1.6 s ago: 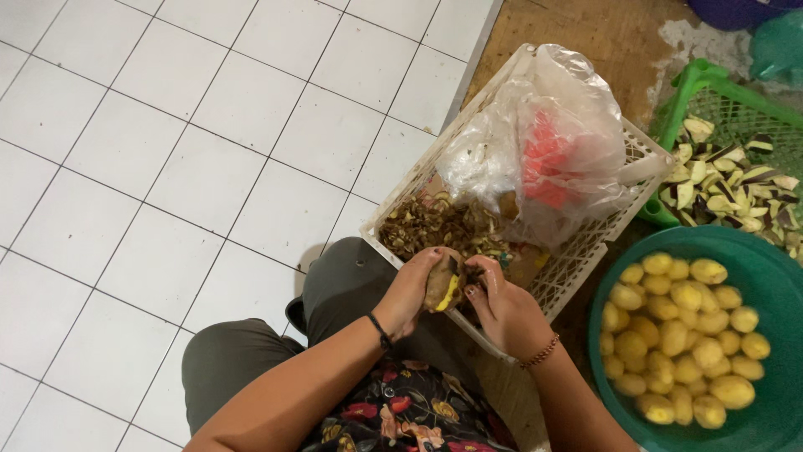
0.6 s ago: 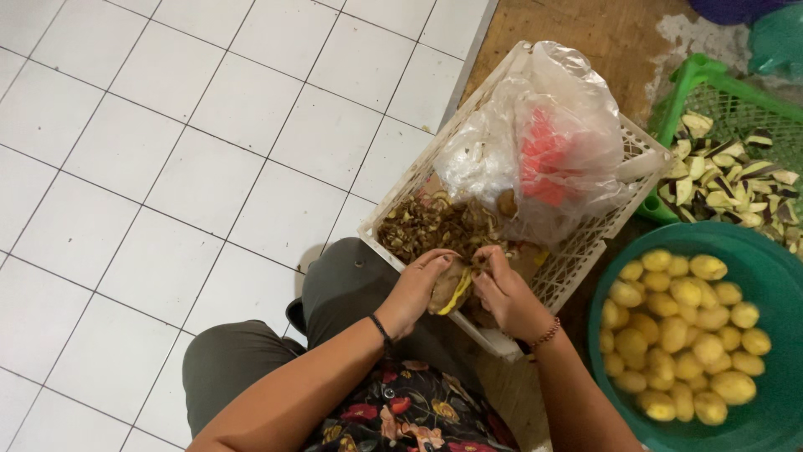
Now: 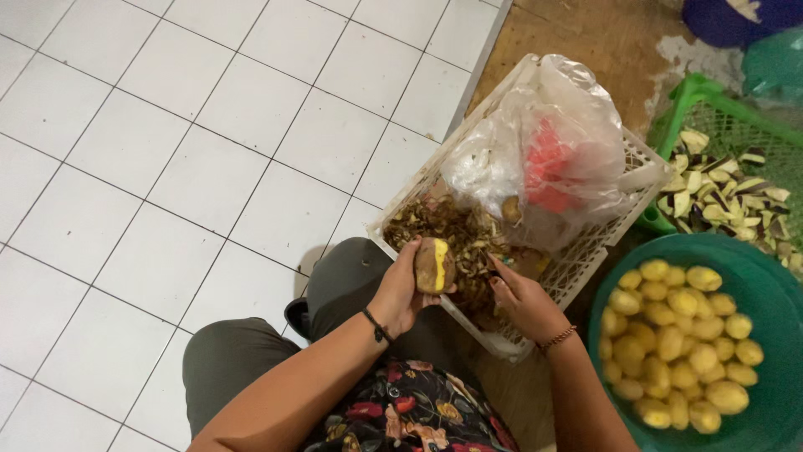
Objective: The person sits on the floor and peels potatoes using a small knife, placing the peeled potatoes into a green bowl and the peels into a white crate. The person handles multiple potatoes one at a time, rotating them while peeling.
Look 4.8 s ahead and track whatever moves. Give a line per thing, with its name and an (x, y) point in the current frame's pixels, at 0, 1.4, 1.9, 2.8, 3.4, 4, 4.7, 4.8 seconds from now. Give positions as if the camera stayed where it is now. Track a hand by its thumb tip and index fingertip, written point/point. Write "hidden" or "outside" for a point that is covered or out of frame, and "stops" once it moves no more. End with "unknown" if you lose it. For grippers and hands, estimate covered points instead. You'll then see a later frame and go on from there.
partly peeled potato: (434, 266) (375, 265) (355, 259) (361, 261) (369, 266) (375, 270) (380, 277) (383, 276)
black and yellow knife: (497, 276) hidden (383, 297) (380, 290) (383, 286) (389, 286) (406, 291) (406, 291)
left hand: (416, 242)/(444, 253) (347, 243)/(386, 247) (321, 240)/(351, 241) (329, 242)/(358, 243) (341, 244)/(371, 248) (350, 247)/(379, 253) (358, 251)/(387, 258) (361, 249)/(392, 260)
right hand: (492, 283)/(490, 254) (494, 307)/(487, 291) (385, 307)/(385, 271) (379, 300)/(381, 270) (385, 298)/(385, 267) (393, 298)/(392, 270) (410, 304)/(406, 273) (410, 305)/(407, 272)

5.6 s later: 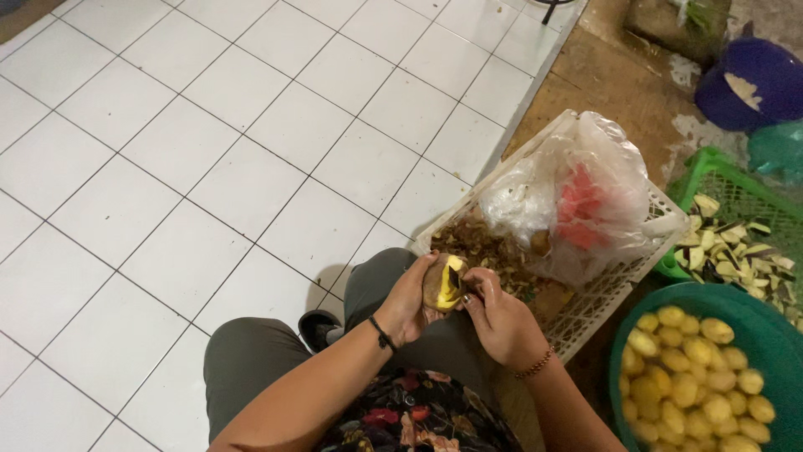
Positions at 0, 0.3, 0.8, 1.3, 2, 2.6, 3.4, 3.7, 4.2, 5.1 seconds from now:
partly peeled potato: (444, 282) (450, 285) (456, 288) (457, 293) (460, 305) (444, 278) (432, 276) (434, 281) (437, 284) (443, 284)
black and yellow knife: (468, 290) (475, 291) (485, 289) (489, 290) (498, 297) (513, 344) (453, 311) (454, 307) (458, 307) (466, 299)
left hand: (432, 253)/(457, 266) (437, 257)/(461, 268) (448, 259)/(469, 273) (451, 264)/(470, 278) (457, 272)/(473, 282) (429, 251)/(455, 267) (411, 253)/(433, 261) (415, 255)/(436, 267) (423, 255)/(443, 272) (427, 260)/(444, 268)
right hand: (469, 299)/(470, 272) (477, 303)/(479, 272) (483, 299)/(485, 274) (488, 300)/(489, 278) (492, 296)/(489, 288) (509, 295)/(499, 290) (449, 319)/(451, 285) (449, 314)/(453, 287) (455, 317)/(456, 285) (462, 308)/(467, 282)

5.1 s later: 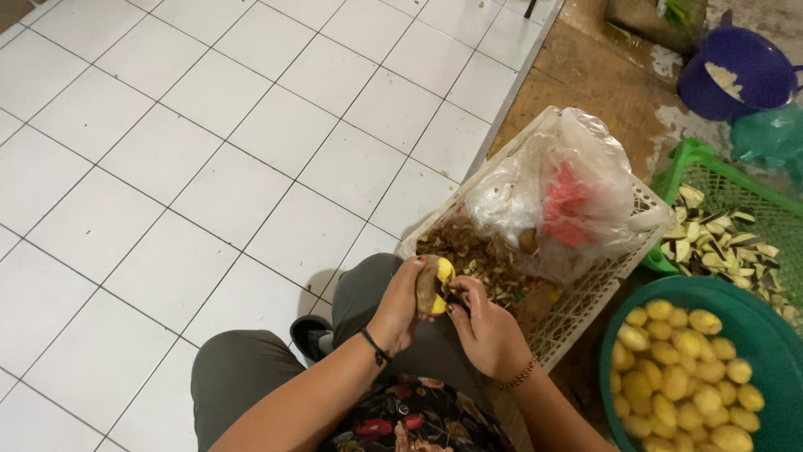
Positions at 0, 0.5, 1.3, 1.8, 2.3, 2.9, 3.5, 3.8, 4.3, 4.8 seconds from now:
partly peeled potato: (434, 285) (436, 286) (437, 288) (441, 293) (424, 270) (381, 255) (369, 259) (368, 261) (372, 262) (376, 265)
black and yellow knife: (458, 300) (460, 296) (460, 293) (468, 289) (534, 350) (439, 280) (395, 289) (394, 293) (395, 291) (402, 293)
left hand: (417, 262)/(435, 269) (421, 261)/(440, 265) (420, 264)/(438, 262) (428, 271)/(446, 266) (408, 245)/(428, 252) (357, 234)/(372, 234) (340, 245)/(353, 241) (337, 246)/(351, 242) (345, 248)/(356, 246) (351, 250)/(360, 246)
right hand: (454, 309)/(458, 283) (454, 304)/(460, 278) (458, 301)/(462, 277) (466, 296)/(470, 276) (501, 297)/(504, 265) (441, 291)/(445, 262) (393, 298)/(397, 269) (394, 304)/(399, 270) stops

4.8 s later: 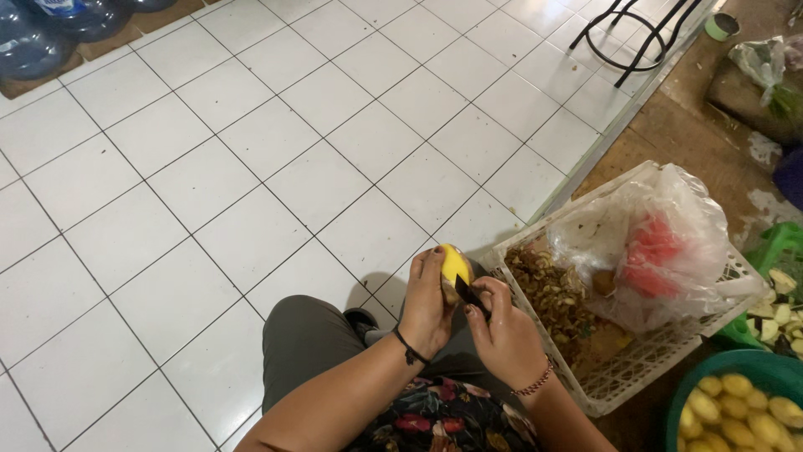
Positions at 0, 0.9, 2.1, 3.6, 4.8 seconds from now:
partly peeled potato: (454, 271) (461, 282) (488, 300) (496, 314) (502, 320)
black and yellow knife: (476, 301) (482, 301) (508, 311) (522, 321) (558, 369)
left hand: (436, 252)/(441, 251) (448, 259)/(454, 255) (482, 274)/(486, 273) (491, 283)/(508, 290) (496, 293)/(508, 297)
right hand: (470, 309)/(481, 283) (481, 313)/(487, 287) (507, 319)/(515, 298) (523, 326)/(526, 308) (546, 314)/(542, 298)

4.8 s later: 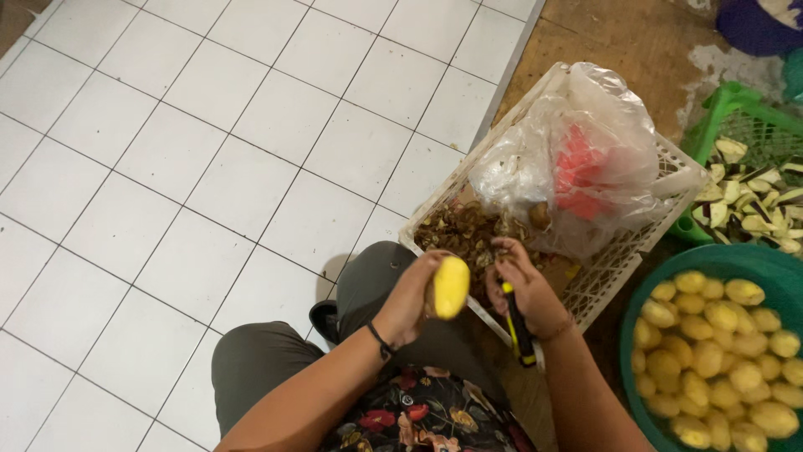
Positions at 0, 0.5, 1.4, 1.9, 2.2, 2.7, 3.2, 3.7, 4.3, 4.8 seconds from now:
partly peeled potato: (448, 288) (427, 268) (400, 267) (405, 272) (401, 273) (413, 274) (420, 276) (421, 281) (425, 284) (428, 286)
black and yellow knife: (516, 319) (512, 264) (425, 292) (429, 287) (429, 292) (437, 292) (436, 302) (436, 305) (438, 300) (441, 298)
left hand: (434, 262)/(451, 260) (404, 247)/(429, 252) (371, 255)/(392, 255) (374, 258)/(391, 256) (374, 257)/(390, 259) (386, 257)/(403, 255) (401, 255)/(415, 249) (405, 258)/(418, 253) (413, 260)/(422, 256) (417, 262)/(425, 258)
right hand: (493, 267)/(488, 248) (510, 273)/(532, 227) (422, 300)/(430, 269) (425, 296)/(432, 271) (432, 304)/(432, 275) (440, 304)/(438, 276) (437, 315)/(438, 287) (435, 318)/(437, 287) (437, 311)/(440, 285) (441, 308)/(443, 285)

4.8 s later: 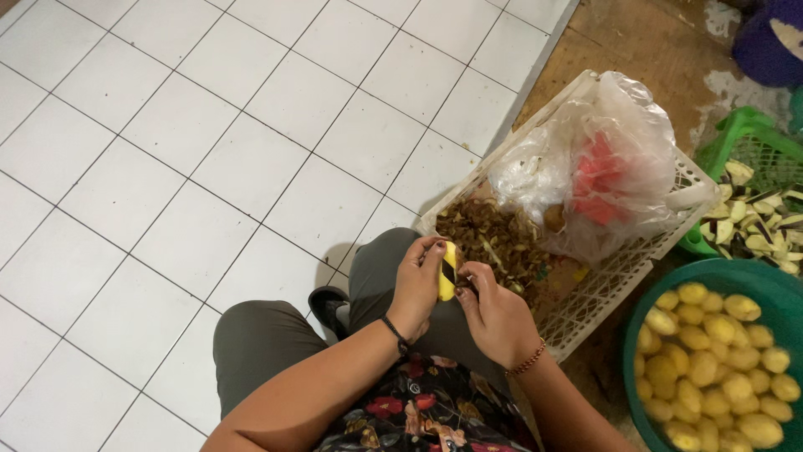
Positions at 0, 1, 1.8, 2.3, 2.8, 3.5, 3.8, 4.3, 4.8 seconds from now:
partly peeled potato: (448, 271) (455, 279) (460, 289) (460, 289) (465, 294) (422, 251) (407, 253) (405, 254) (415, 255)
black and yellow knife: (463, 282) (471, 278) (500, 305) (504, 309) (507, 314) (547, 317) (461, 269) (424, 284) (426, 278)
left hand: (440, 247)/(447, 244) (451, 257)/(459, 249) (470, 275)/(471, 260) (469, 285)/(464, 257) (474, 288)/(472, 262) (408, 225)/(420, 227) (394, 213)/(411, 251) (388, 228)/(404, 248) (395, 235)/(409, 240)
right hand: (462, 292)/(466, 270) (468, 285)/(475, 267) (485, 281)/(482, 275) (486, 278)/(483, 278) (491, 276)/(490, 273) (521, 260)/(541, 228) (470, 281)/(474, 252) (423, 293)/(427, 258) (423, 287)/(428, 262)

